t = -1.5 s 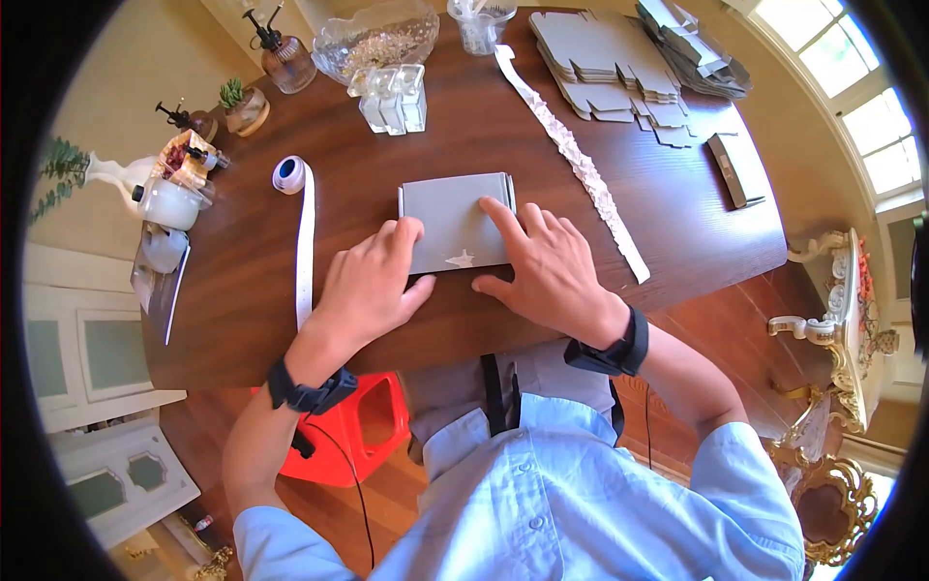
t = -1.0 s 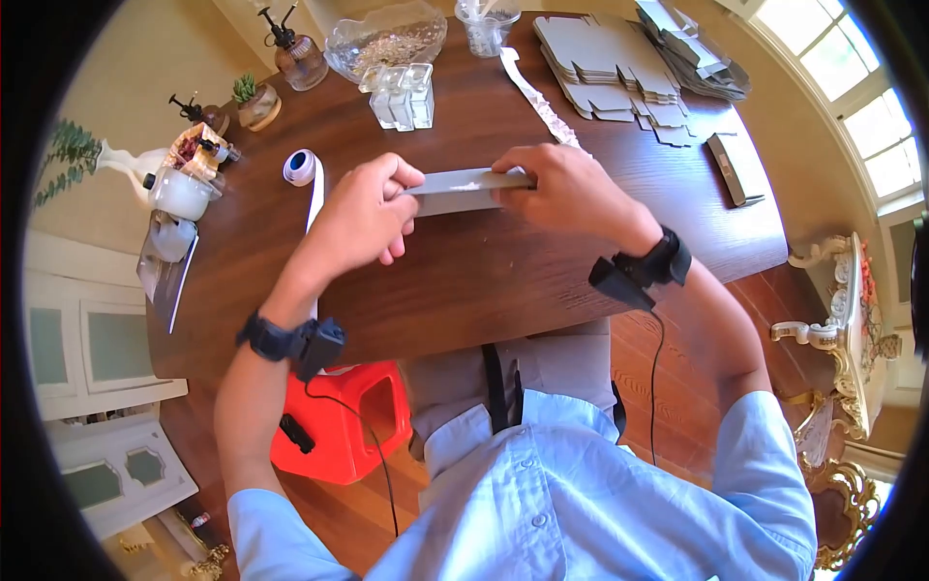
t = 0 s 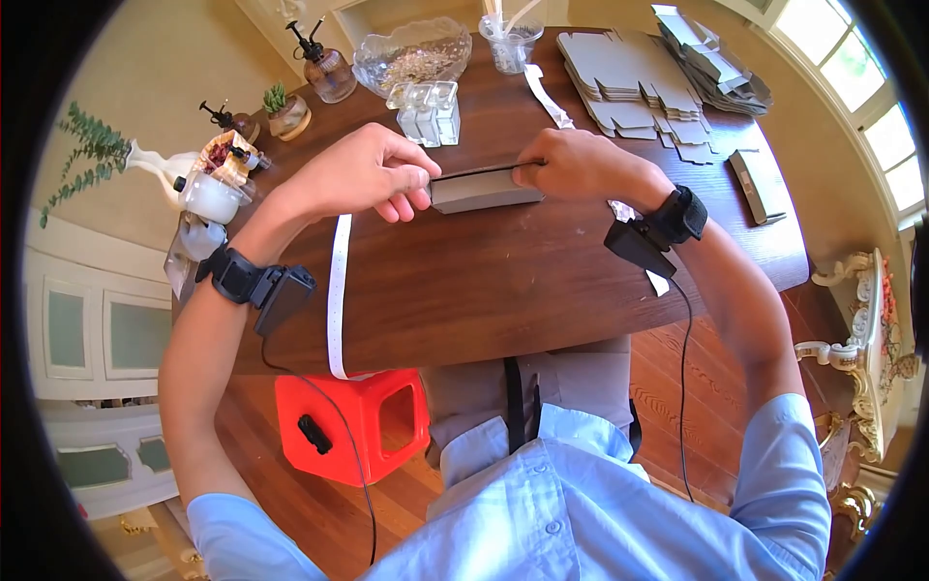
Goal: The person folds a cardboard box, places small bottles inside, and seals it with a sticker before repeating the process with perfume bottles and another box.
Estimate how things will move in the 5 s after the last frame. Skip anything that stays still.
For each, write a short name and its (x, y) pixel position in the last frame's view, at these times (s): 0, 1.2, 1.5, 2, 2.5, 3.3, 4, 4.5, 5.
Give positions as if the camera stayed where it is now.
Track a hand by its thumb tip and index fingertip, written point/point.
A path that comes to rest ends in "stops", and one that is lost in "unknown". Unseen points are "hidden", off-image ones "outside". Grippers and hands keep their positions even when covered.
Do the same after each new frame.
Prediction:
folded grey cardboard box: (483, 189) (491, 184) (493, 184) (492, 185) (499, 181) (498, 182) (497, 201) (500, 198) (495, 214)
left hand: (422, 181)/(431, 177) (446, 196)/(438, 182) (442, 197)/(440, 181) (441, 192)/(442, 174) (440, 192)/(441, 175) (443, 195)/(444, 176) (462, 237)/(453, 188) (477, 230)/(467, 182) (470, 254)/(466, 194)
right hand: (517, 175)/(526, 175) (548, 164)/(552, 164) (554, 175)/(550, 149) (552, 165)/(536, 145) (563, 161)/(552, 155) (536, 156)/(552, 157) (549, 205)/(519, 174) (550, 204)/(520, 168) (526, 243)/(492, 179)

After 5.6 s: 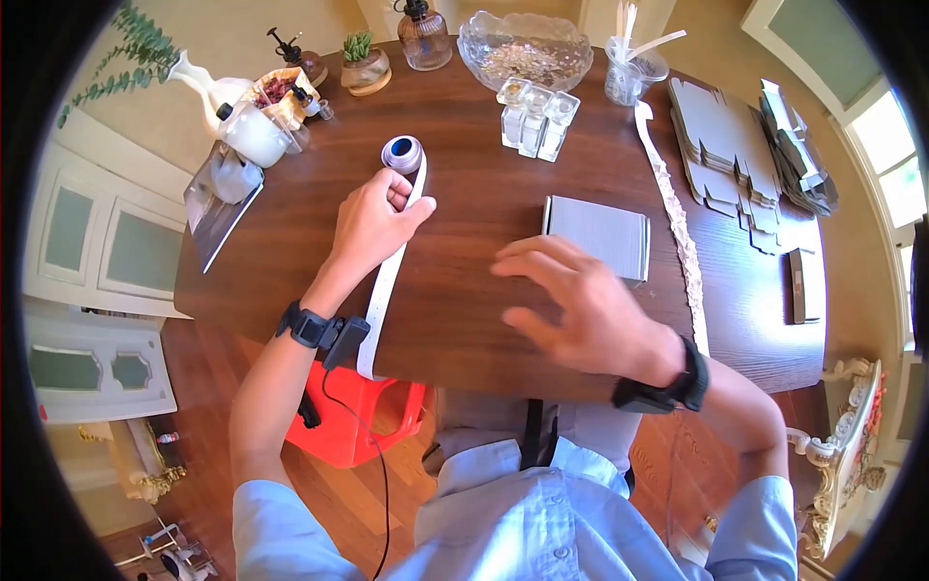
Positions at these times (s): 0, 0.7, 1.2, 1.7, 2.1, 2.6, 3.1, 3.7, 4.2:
small white sticker: hidden hidden hidden hidden hidden (417, 205) (536, 307) (600, 315) (620, 301)
left hand: (423, 203)/(404, 200) (408, 210)/(412, 205) (409, 212)/(412, 207) (408, 214)/(412, 206) (406, 216)/(410, 208) (403, 222)/(408, 210) (538, 310)/(536, 292) (596, 314)/(592, 310) (571, 260)/(602, 204)
right hand: (517, 310)/(509, 263) (422, 208)/(426, 192) (424, 200)/(425, 198) (434, 203)/(440, 193) (415, 204)/(422, 192) (431, 204)/(439, 197) (540, 315)/(537, 299) (612, 317)/(609, 313) (638, 300)/(633, 302)

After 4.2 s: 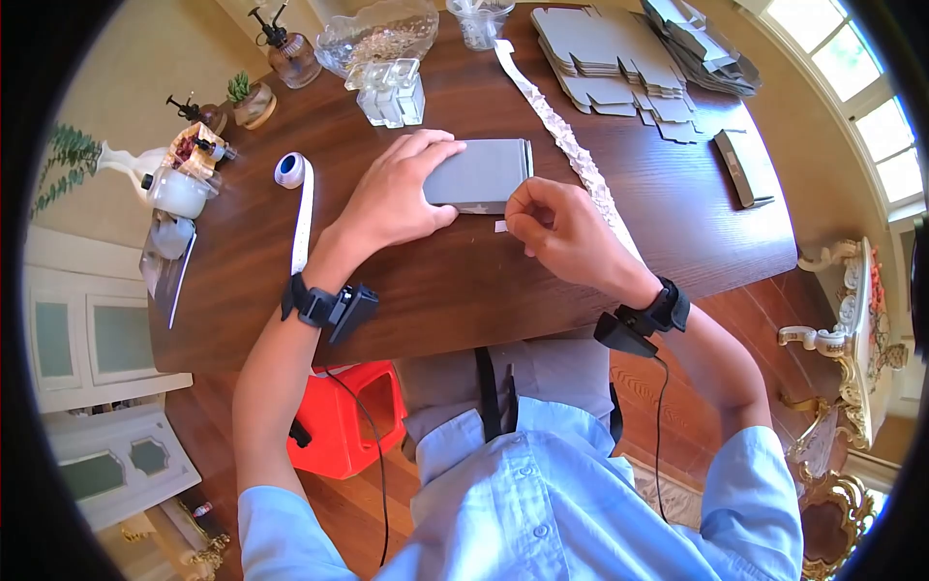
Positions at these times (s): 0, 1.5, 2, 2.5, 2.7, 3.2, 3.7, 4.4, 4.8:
folded grey cardboard box: (476, 174) (497, 178) (579, 230) (762, 142) (743, 144) (739, 157) (754, 158) stops
bunch of clear glass perfume bottles: (389, 93) (389, 93) (389, 93) (389, 93) (389, 93) (389, 93) (389, 93) (418, 123) (420, 126)
small white sticker: (501, 227) (501, 194) (582, 268) hidden hidden hidden hidden hidden hidden
left hand: (447, 204)/(459, 141) (474, 211)/(468, 175) (557, 261)/(583, 181) (553, 222)/(572, 176) (529, 236)/(549, 196) (345, 216)/(348, 206) (386, 131)/(355, 97) (435, 170)/(413, 102) (436, 176)/(411, 102)
right hand: (519, 220)/(517, 223) (532, 186)/(534, 139) (611, 268)/(610, 190) (769, 164)/(790, 149) (749, 160)/(773, 145) (732, 152)/(737, 134) (442, 107)/(430, 63) (445, 161)/(452, 135) (624, 342)/(623, 325)

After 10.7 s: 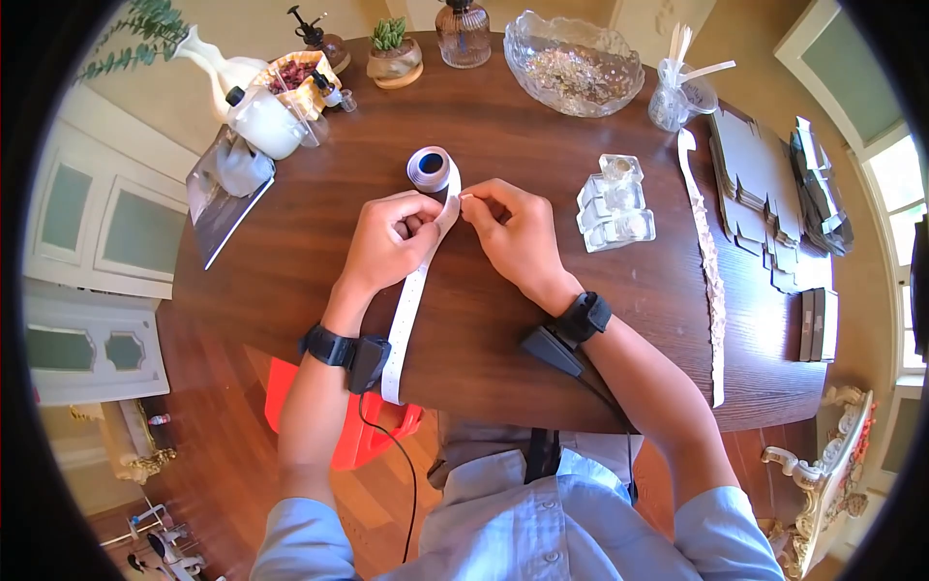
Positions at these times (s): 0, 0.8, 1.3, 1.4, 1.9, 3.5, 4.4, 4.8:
small white sticker: (463, 196) (667, 231) (662, 151) (661, 151) (649, 155) (617, 165) hidden hidden
left hand: (437, 224)/(443, 220) (420, 192)/(412, 214) stops
right hand: (465, 203)/(467, 201) (668, 249)/(660, 223) (676, 161)/(661, 137) (673, 161)/(656, 135) (657, 149)/(646, 150) (629, 153)/(639, 154) (601, 256)/(589, 256) (472, 238)/(468, 226)

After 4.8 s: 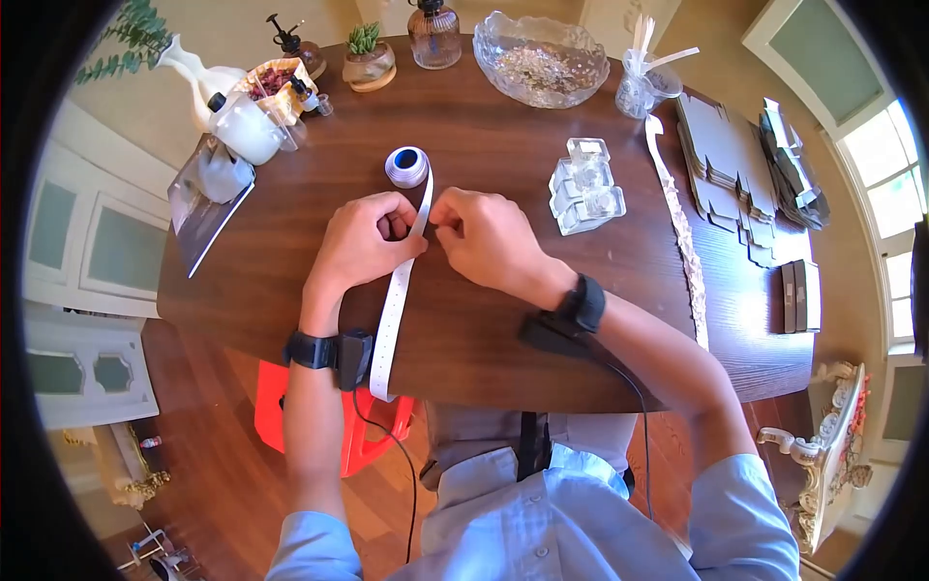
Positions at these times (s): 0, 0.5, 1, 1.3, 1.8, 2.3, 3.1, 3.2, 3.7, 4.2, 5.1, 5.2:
small white sticker: hidden hidden hidden (422, 204) (435, 216) (581, 268) (601, 165) (594, 164) (590, 170) (589, 170) hidden hidden
left hand: (419, 244)/(409, 226) (415, 208)/(415, 206) (415, 211)/(417, 204) (413, 211)/(415, 206) (399, 216)/(402, 213) (404, 212)/(404, 208) (409, 209)/(406, 209) unknown
right hand: (449, 227)/(445, 216) (435, 207)/(436, 193) (431, 206)/(437, 195) (430, 205)/(437, 201) (442, 217)/(446, 218) (591, 274)/(580, 262) (615, 165)/(604, 164) (608, 161)/(599, 159) (602, 158)/(598, 158) (607, 158)/(612, 161) (462, 271)/(463, 267) (441, 236)/(443, 230)

